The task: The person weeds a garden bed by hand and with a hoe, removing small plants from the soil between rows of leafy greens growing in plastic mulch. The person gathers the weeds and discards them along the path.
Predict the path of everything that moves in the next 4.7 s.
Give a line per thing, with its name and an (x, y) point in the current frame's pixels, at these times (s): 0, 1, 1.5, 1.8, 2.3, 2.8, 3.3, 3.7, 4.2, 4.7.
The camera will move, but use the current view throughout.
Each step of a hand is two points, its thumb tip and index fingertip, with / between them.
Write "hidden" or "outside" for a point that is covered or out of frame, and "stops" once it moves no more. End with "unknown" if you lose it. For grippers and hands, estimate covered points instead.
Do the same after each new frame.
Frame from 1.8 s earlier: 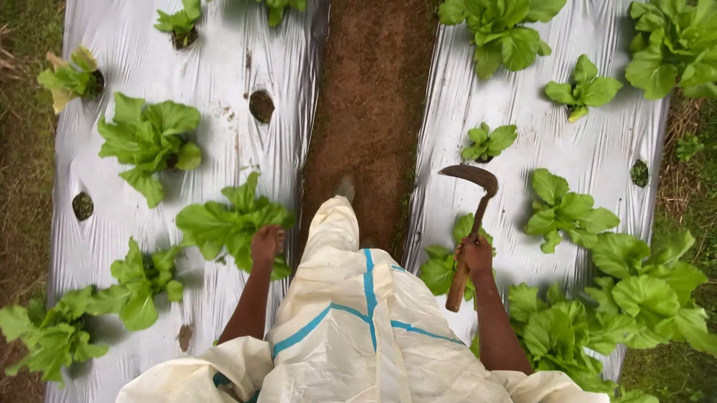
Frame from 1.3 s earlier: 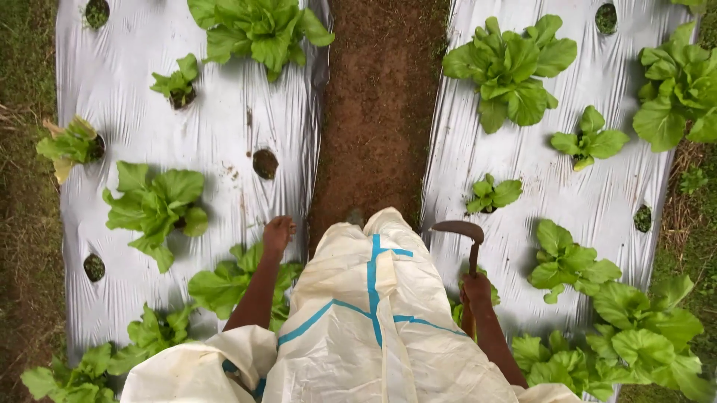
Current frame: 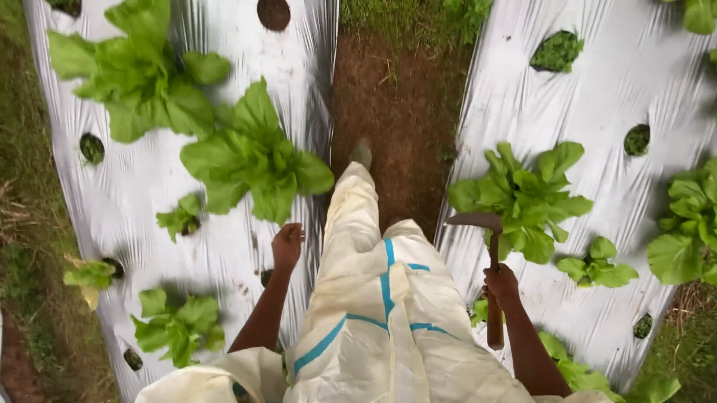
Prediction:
sickle with wooden handle: (494, 260) (444, 70) (424, 66) (428, 66) (427, 69) (424, 71) (410, 75) (409, 76) (406, 84) (410, 85)
small tuft of grass: hidden (393, 66) (391, 64) (389, 50) (385, 54) stops
left hand: (297, 223)/(299, 222) (396, 93)/(403, 80) (386, 70)/(390, 63) (386, 65)/(390, 48) (386, 66)/(385, 53) (387, 68)/(387, 52) stops
right hand: (484, 266)/(488, 266) (439, 78)/(438, 78) (419, 74)/(419, 73) (420, 74)/(421, 73) (419, 77)/(421, 76) (414, 80)/(414, 78) (409, 79)/(408, 79) (407, 81)/(405, 81) (404, 91)/(403, 92) (407, 90)/(406, 91)

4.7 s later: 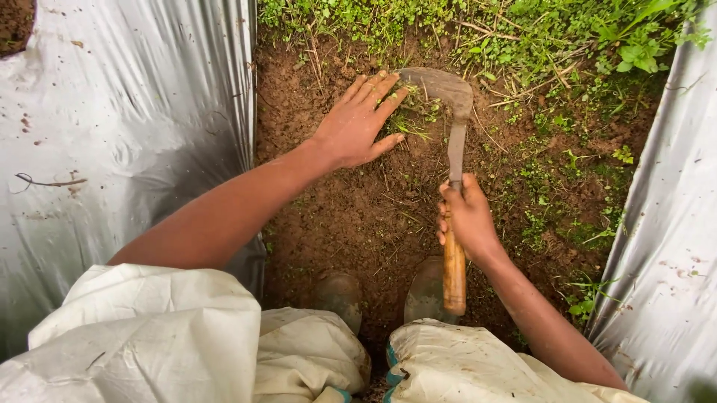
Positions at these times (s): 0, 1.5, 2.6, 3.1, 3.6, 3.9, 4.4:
sickle with wooden handle: (456, 174) (473, 130) (471, 113) (475, 117) (468, 123) (468, 120) (467, 126)
clump of small leafy weeds: hidden (393, 37) (393, 37) (393, 37) (389, 46) (388, 48) (391, 53)
left hand: (405, 138)/(406, 89) (386, 138)/(387, 112) (386, 138)/(386, 112) (385, 137)/(386, 111) (386, 137)/(387, 111) (384, 139)/(385, 112) (393, 127)/(395, 91)
right hand: (448, 185)/(446, 188) (460, 151)/(458, 145) (455, 131)/(454, 128) (462, 133)/(460, 129) (461, 137)/(459, 132) (461, 134)/(459, 131) (460, 144)/(461, 140)

